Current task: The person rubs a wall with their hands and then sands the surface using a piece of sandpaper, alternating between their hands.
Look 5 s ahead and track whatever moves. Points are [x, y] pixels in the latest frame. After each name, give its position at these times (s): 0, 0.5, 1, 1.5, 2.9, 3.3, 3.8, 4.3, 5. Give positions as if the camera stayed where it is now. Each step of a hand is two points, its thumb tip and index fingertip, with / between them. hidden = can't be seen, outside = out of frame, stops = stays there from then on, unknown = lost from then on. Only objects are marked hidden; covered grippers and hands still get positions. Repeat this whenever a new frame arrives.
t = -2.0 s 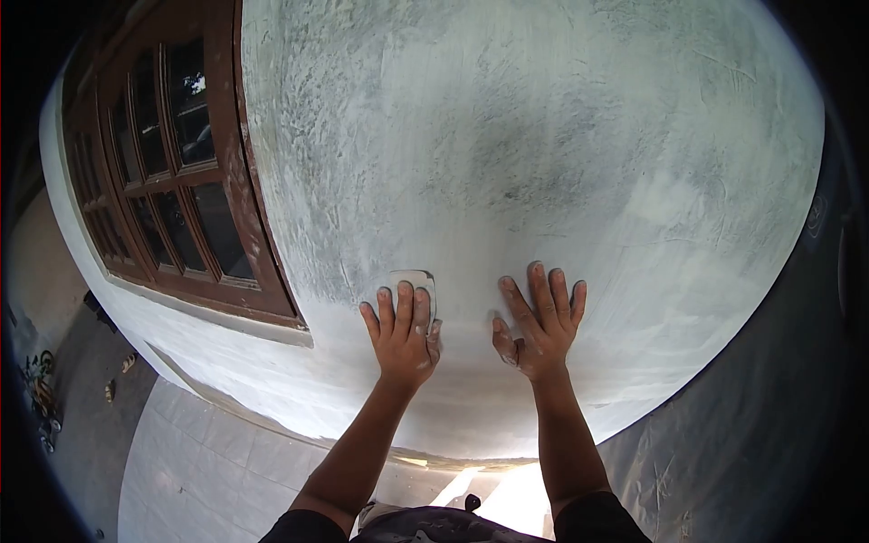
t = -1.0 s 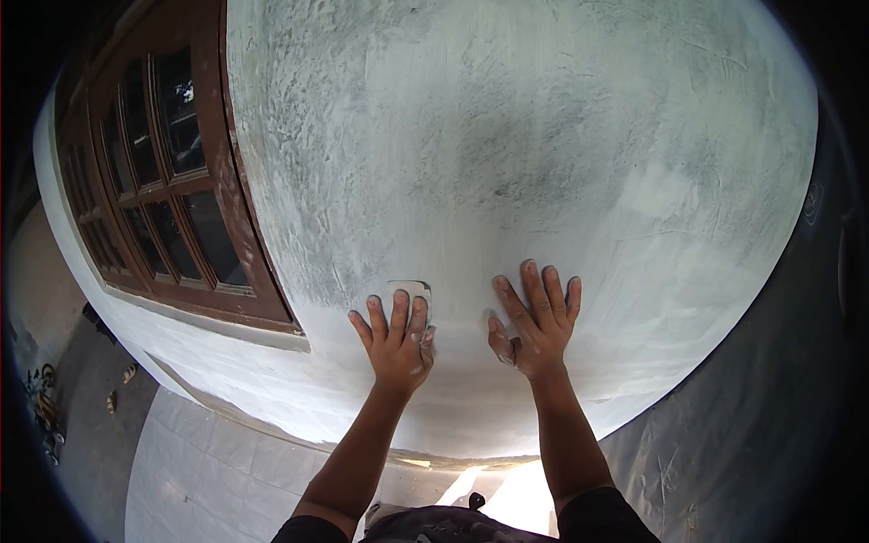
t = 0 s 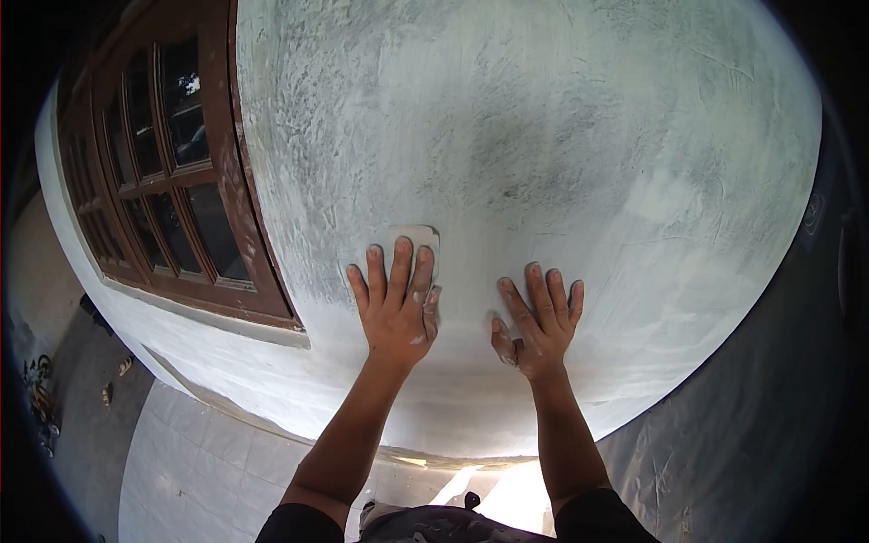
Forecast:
folded piece of sandpaper: [411, 255] [411, 208] [402, 198] [392, 187] [410, 219] [413, 266] [420, 254] [421, 238] [413, 288]
left hand: [432, 292]/[424, 253] [428, 259]/[423, 213] unknown
right hand: [500, 314]/[502, 282] [501, 314]/[502, 281] [501, 313]/[503, 281] [501, 313]/[503, 282] [483, 305]/[494, 263] [484, 307]/[495, 263] [482, 297]/[489, 253] stops

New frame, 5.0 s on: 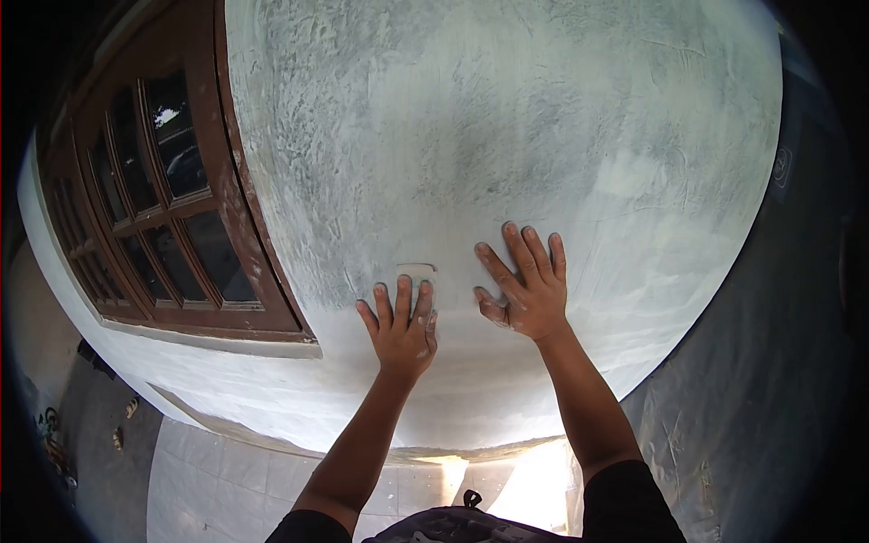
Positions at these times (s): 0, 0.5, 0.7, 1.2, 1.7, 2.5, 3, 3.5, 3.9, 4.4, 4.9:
folded piece of sandpaper: [414, 285] [425, 291] [424, 236] [418, 219] [419, 220] [432, 257] [434, 252] [438, 232] [428, 202] [430, 222] [514, 230]
left hand: [428, 303]/[421, 272] [436, 310]/[429, 279] [442, 276]/[433, 239] [438, 270]/[427, 232] [438, 260]/[428, 223] [419, 311]/[423, 271] [386, 193]/[408, 142] [371, 229]/[386, 186] [360, 268]/[365, 225] [356, 276]/[360, 237] [356, 277]/[352, 232]
right hand: [481, 285]/[482, 246] [485, 287]/[483, 252] [485, 289]/[484, 253] [485, 289]/[485, 254] [484, 290]/[484, 254] [442, 301]/[428, 265] [427, 300]/[420, 266] [433, 274]/[420, 242] [423, 260]/[412, 225] [417, 272]/[406, 239] [484, 256]/[504, 220]

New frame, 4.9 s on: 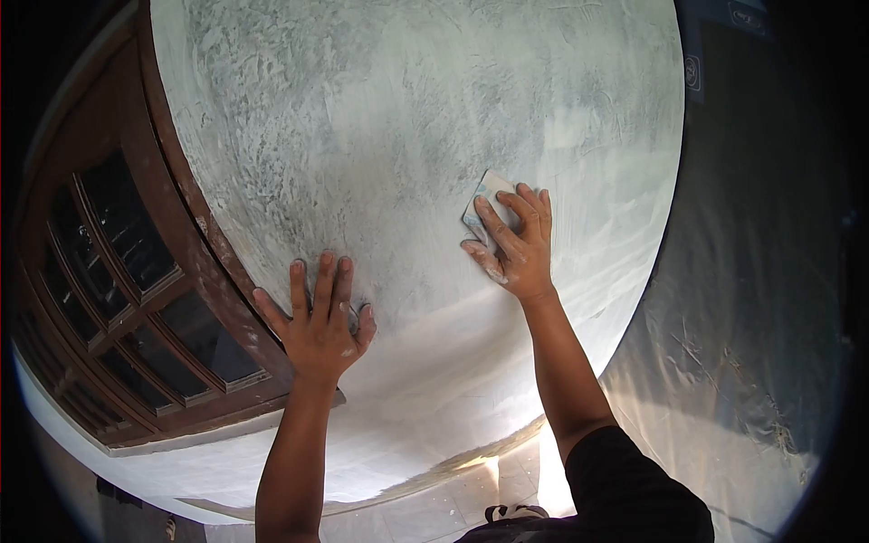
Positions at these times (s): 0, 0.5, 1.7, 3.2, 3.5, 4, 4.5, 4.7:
folded piece of sandpaper: [489, 208] [414, 236] [527, 203] [410, 258] [483, 202] [401, 256] [401, 260] [520, 193]
left hand: [361, 303]/[343, 261] [360, 303]/[345, 262] [385, 318]/[359, 287] [376, 273]/[339, 233] [368, 267]/[331, 225] [367, 270]/[328, 230] unknown
right hand: [469, 241]/[478, 201] [407, 265]/[401, 230] [487, 239]/[500, 204] [437, 275]/[424, 245] [461, 248]/[465, 212] [422, 281]/[409, 249] [426, 284]/[410, 253] [484, 236]/[492, 200]

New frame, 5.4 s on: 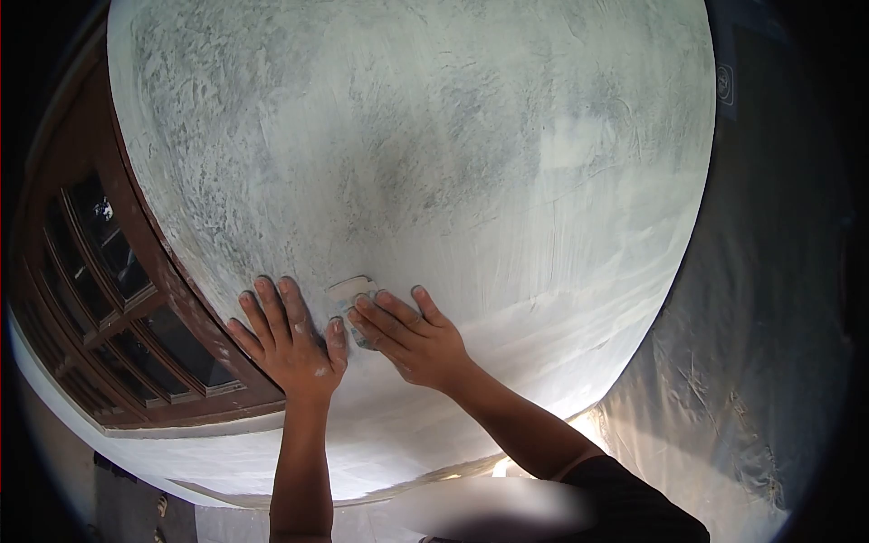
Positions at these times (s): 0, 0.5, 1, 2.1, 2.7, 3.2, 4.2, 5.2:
folded piece of sandpaper: [357, 304] [404, 255] [492, 223] [367, 286] [524, 216] [495, 221] [381, 269] [427, 253]
right hand: [391, 324]/[370, 293] [415, 295]/[402, 260] [460, 274]/[462, 237] [402, 311]/[382, 279] [483, 258]/[498, 220] [457, 270]/[467, 229] [396, 305]/[382, 268] [430, 295]/[420, 258]

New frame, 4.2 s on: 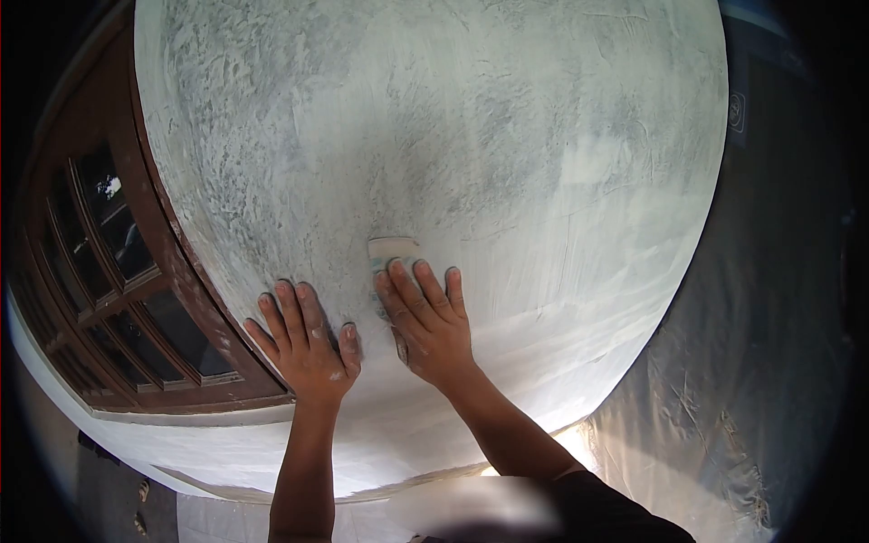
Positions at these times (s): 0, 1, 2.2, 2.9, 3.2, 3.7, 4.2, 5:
folded piece of sandpaper: [396, 269] [444, 256] [377, 275] [519, 231] [454, 251] [506, 261] [519, 262] [509, 265]
left hand: [345, 325]/[299, 286] [349, 326]/[301, 287] [349, 327]/[299, 288] [351, 335]/[305, 295] [346, 346]/[309, 306] [343, 350]/[310, 310] unknown
right hand: [408, 306]/[398, 268] [443, 298]/[437, 261] [403, 309]/[387, 272] [474, 277]/[487, 237] [438, 299]/[438, 263] [462, 301]/[474, 268] [478, 294]/[500, 262] [468, 303]/[481, 269]

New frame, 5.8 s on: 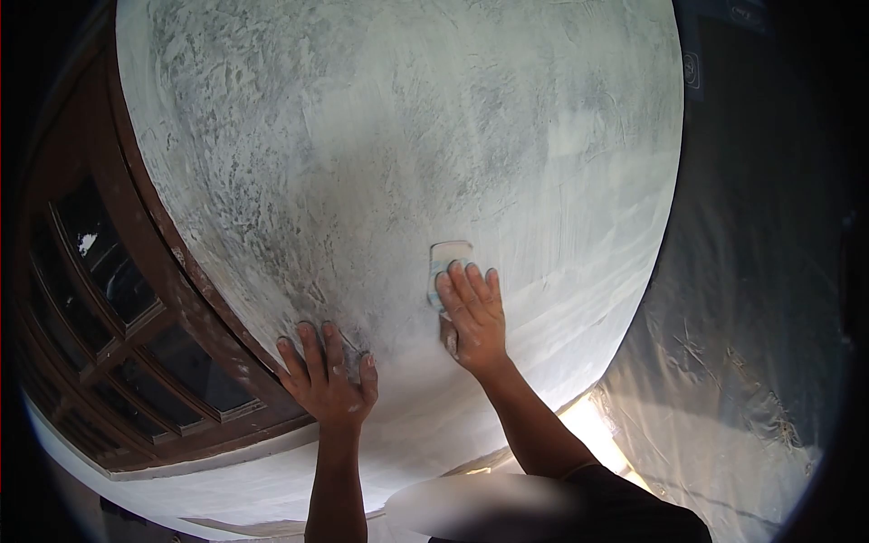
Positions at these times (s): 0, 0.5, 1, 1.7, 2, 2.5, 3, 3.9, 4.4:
folded piece of sandpaper: [451, 271] [494, 240] [527, 228] [380, 289] [439, 301] [422, 339] [426, 324] [403, 344] [404, 332]
right hand: [443, 311]/[437, 280] [468, 285]/[474, 249] [492, 265]/[510, 230] [413, 319]/[392, 289] [441, 328]/[435, 296] [420, 358]/[408, 336] [428, 343]/[416, 317] [413, 360]/[398, 340] [414, 357]/[394, 338]

